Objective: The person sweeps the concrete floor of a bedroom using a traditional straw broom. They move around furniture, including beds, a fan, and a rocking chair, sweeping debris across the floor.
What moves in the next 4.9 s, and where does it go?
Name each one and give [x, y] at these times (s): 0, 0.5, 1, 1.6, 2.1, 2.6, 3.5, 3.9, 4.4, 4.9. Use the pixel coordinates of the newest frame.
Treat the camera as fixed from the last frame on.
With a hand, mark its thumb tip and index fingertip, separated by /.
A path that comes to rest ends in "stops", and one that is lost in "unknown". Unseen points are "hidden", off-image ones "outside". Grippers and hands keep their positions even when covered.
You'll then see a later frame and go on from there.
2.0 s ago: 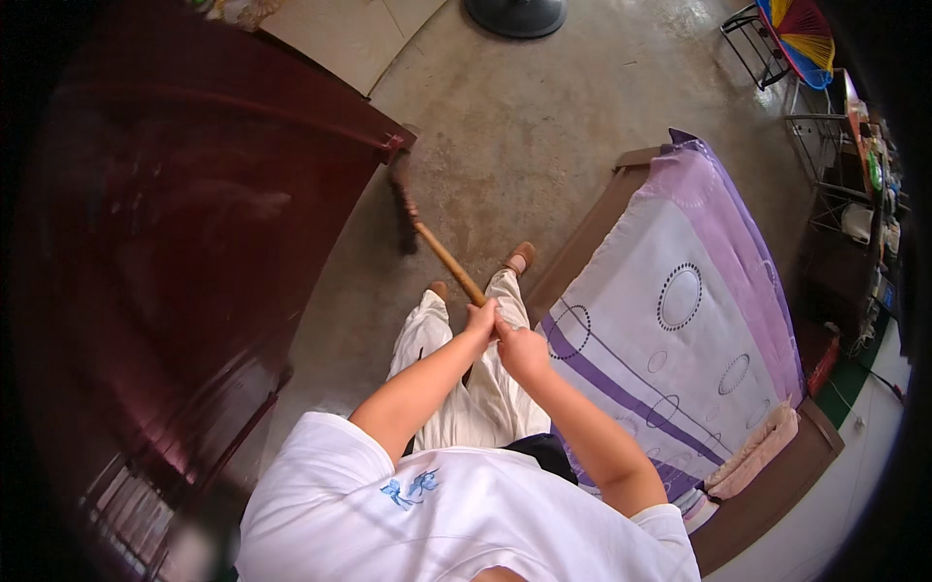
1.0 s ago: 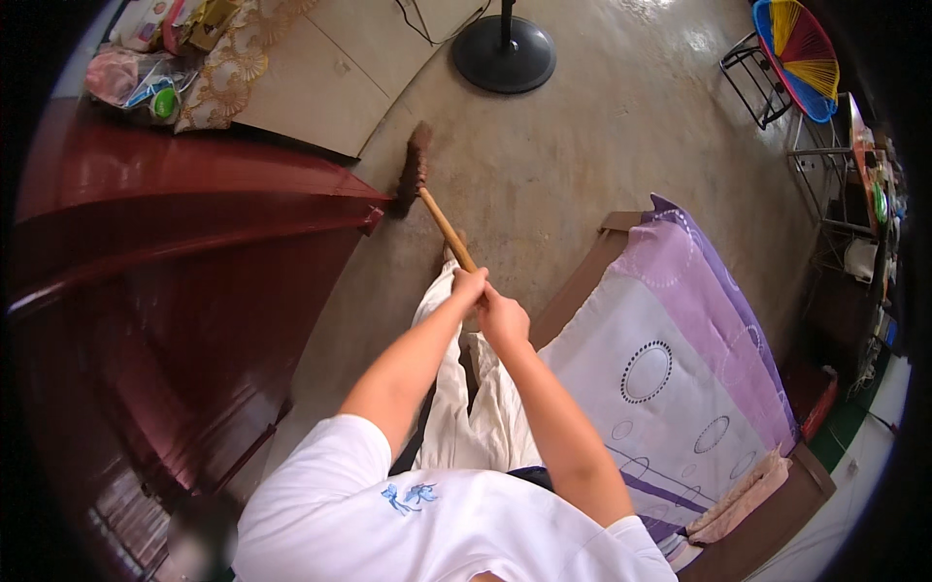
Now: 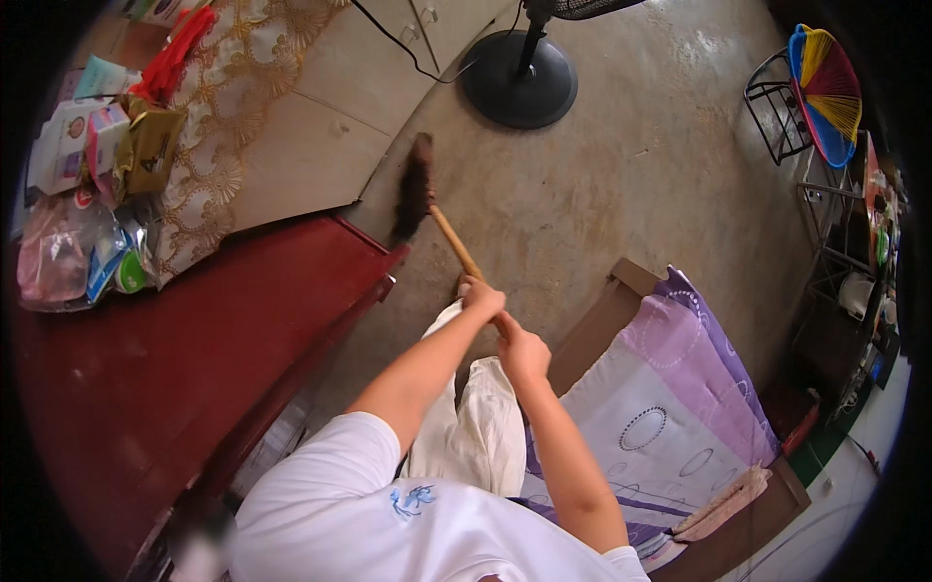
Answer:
straw broom with wooden handle: [443, 223] [465, 198] [560, 227] [580, 258] [633, 181] [620, 159] [709, 229] [623, 365] [494, 445] [558, 367]
left hand: [494, 295]/[462, 276] [488, 260]/[493, 245] [578, 290]/[580, 284] [592, 307]/[592, 303] [625, 250]/[629, 245] [608, 239]/[611, 236] [657, 268]/[667, 271] [600, 388]/[610, 390] [505, 443]/[518, 454] [570, 324]/[575, 321]
right hand: [506, 339]/[502, 315] [517, 306]/[519, 290] [604, 331]/[609, 331] [632, 351]/[628, 329] [668, 306]/[669, 280] [643, 289]/[648, 263] [667, 286]/[669, 283] [594, 363]/[576, 352] [481, 399]/[475, 392] [551, 302]/[537, 315]

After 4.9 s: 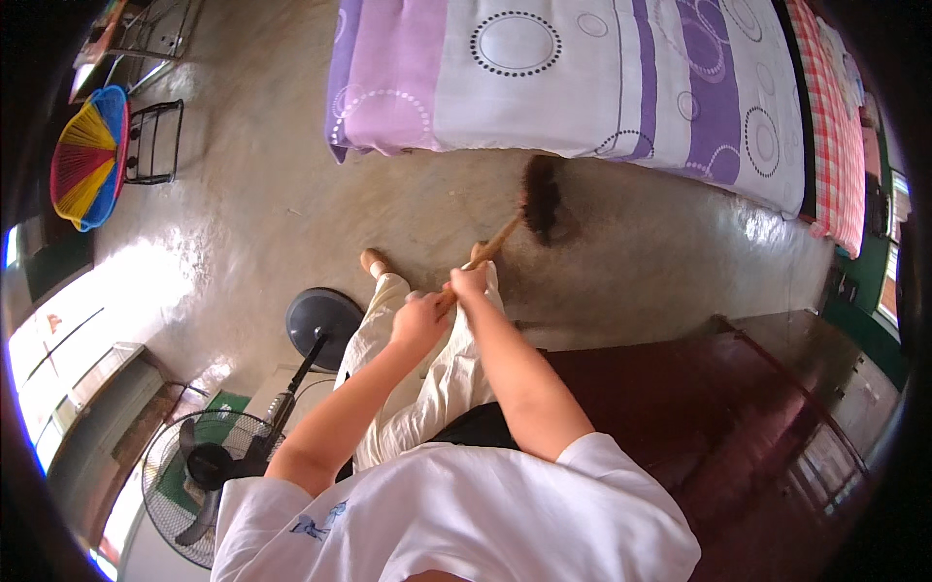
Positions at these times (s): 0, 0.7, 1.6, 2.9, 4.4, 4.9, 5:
straw broom with wooden handle: [507, 231] [394, 233] [264, 267] [196, 175] [222, 281] [241, 260] [211, 266]
left hand: [443, 317]/[441, 301] [339, 339]/[337, 326] [247, 349]/[242, 339] [192, 259]/[190, 255] [231, 226]/[241, 218] [221, 201]/[225, 188] [192, 206]/[196, 196]
right hand: [455, 272]/[477, 260] [374, 282]/[399, 269] [281, 299]/[299, 280] [225, 240]/[246, 203] [162, 230]/[183, 234] [184, 210]/[198, 207] [161, 210]/[173, 209]

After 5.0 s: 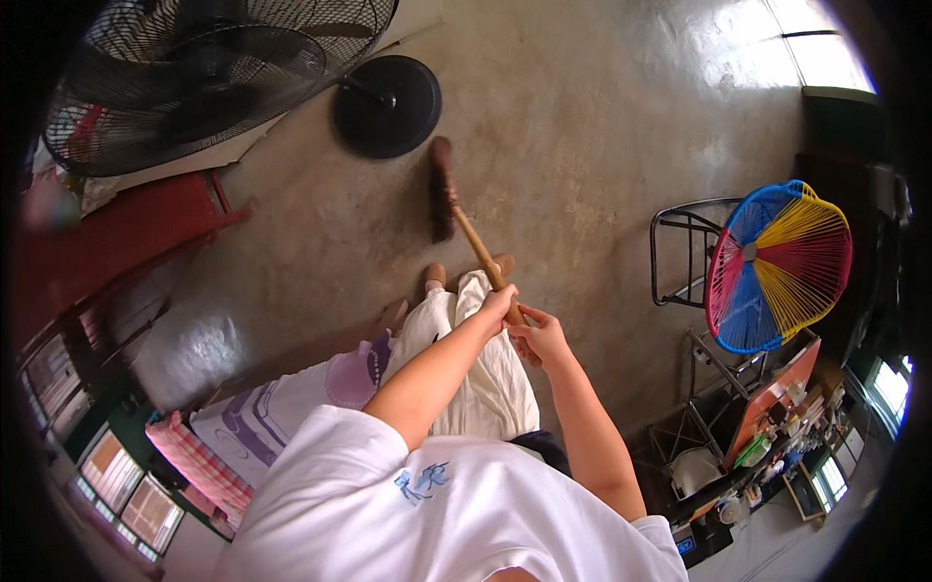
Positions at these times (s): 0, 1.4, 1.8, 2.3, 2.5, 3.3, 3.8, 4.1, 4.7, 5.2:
straw broom with wooden handle: [465, 224] [533, 66] [624, 43] [694, 65] [695, 42] outside outside outside outside [671, 1]
left hand: [513, 288]/[513, 294] [581, 104]/[586, 119] [672, 98]/[662, 107] [732, 121]/[729, 131] [728, 100]/[727, 110] [633, 33]/[633, 46] outside outside/[604, 3] [659, 15]/[645, 23] [706, 63]/[698, 75]
right hand: [510, 328]/[517, 306] [614, 102]/[599, 101] [706, 105]/[695, 102] [758, 128]/[750, 125] [755, 111]/[747, 105] [668, 16]/[660, 18] outside outside [677, 1]/[675, 8] [736, 61]/[728, 63]

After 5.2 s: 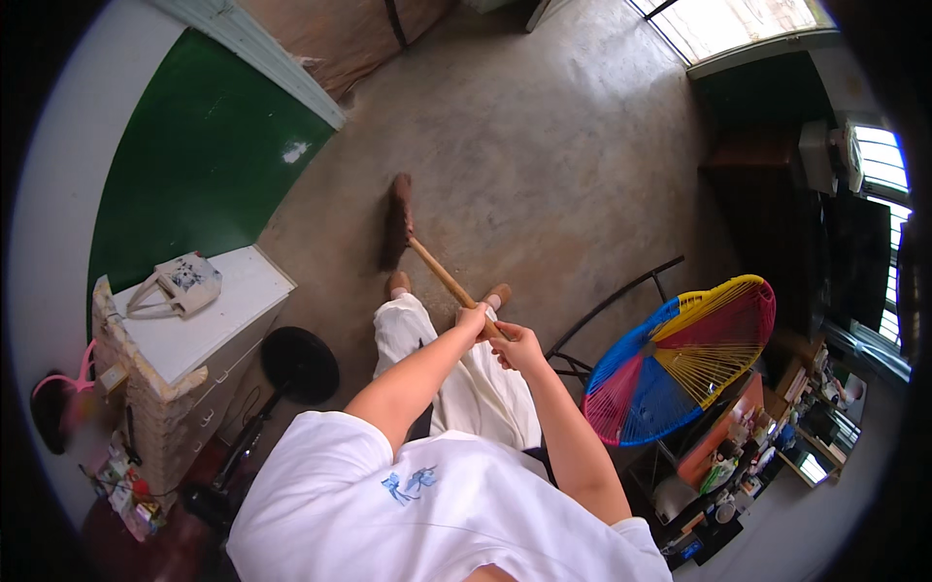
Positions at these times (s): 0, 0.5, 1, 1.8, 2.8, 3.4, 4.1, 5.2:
straw broom with wooden handle: [424, 255] [508, 264] [575, 227] [581, 157] [586, 322] [554, 293] [620, 149] [631, 212]
left hand: [488, 304]/[487, 312] [554, 322]/[551, 330] [593, 274]/[594, 284] [586, 214]/[581, 224] [552, 339]/[544, 334] [540, 269]/[539, 260] [595, 97]/[588, 92] [601, 163]/[596, 159]
right hand: [494, 342]/[497, 324] [575, 360]/[578, 339] [618, 305]/[616, 291] [606, 230]/[609, 221] [544, 309]/[535, 304] [513, 257]/[511, 257] [570, 103]/[564, 103] [597, 154]/[592, 148]

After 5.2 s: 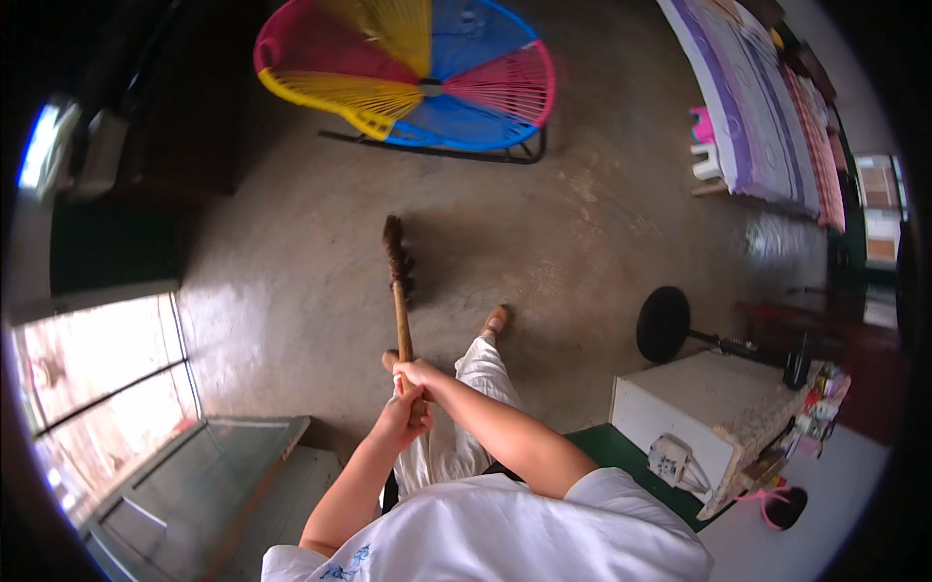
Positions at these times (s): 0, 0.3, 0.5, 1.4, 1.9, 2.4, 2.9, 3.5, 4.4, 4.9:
straw broom with wooden handle: [399, 300] [513, 263] [599, 249] [625, 130] [671, 93] [683, 68] [668, 38] [655, 7] outside outside
left hand: [419, 386]/[423, 394] [532, 347]/[533, 356] [601, 304]/[599, 314] [651, 158]/[648, 158] [682, 119]/[680, 118] [709, 98]/[708, 97] [697, 56]/[695, 54] [683, 29]/[683, 30] [673, 13]/[664, 13] outside
right hand: [395, 370]/[397, 378] [491, 326]/[492, 339] [557, 292]/[557, 304] [598, 177]/[605, 174] [653, 119]/[656, 122] [680, 95]/[678, 99] [675, 55]/[670, 61] [662, 27]/[659, 29] [655, 0]/[652, 3] outside

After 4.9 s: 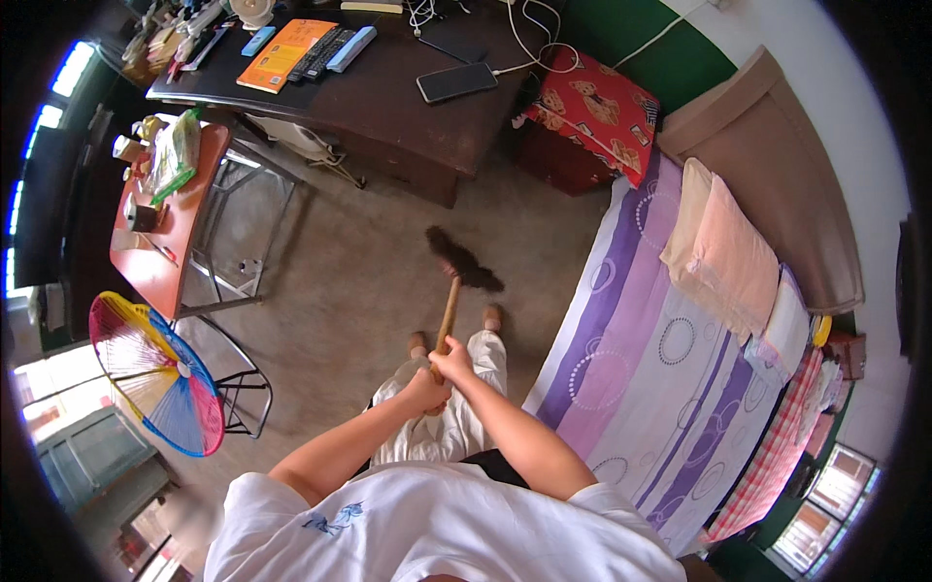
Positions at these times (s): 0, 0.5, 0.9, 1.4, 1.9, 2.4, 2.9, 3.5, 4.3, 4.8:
straw broom with wooden handle: [453, 295] [509, 204] [484, 249] [448, 271] [400, 270] [371, 318] [398, 363] [559, 317] [433, 336] [371, 390]
left hand: [447, 392]/[441, 390] [521, 289]/[506, 270] [527, 354]/[504, 335] [500, 364]/[479, 351] [438, 353]/[421, 339] [424, 411]/[406, 396] [432, 465]/[415, 446] [536, 386]/[537, 368] [479, 433]/[460, 416] [439, 464]/[419, 453]
right hand: [430, 354]/[448, 337] [502, 260]/[510, 249] [497, 324]/[503, 306] [473, 337]/[478, 319] [432, 320]/[433, 300] [406, 377]/[409, 355] [412, 429]/[418, 406] [535, 352]/[548, 344] [457, 394]/[460, 375] [417, 433]/[416, 410]

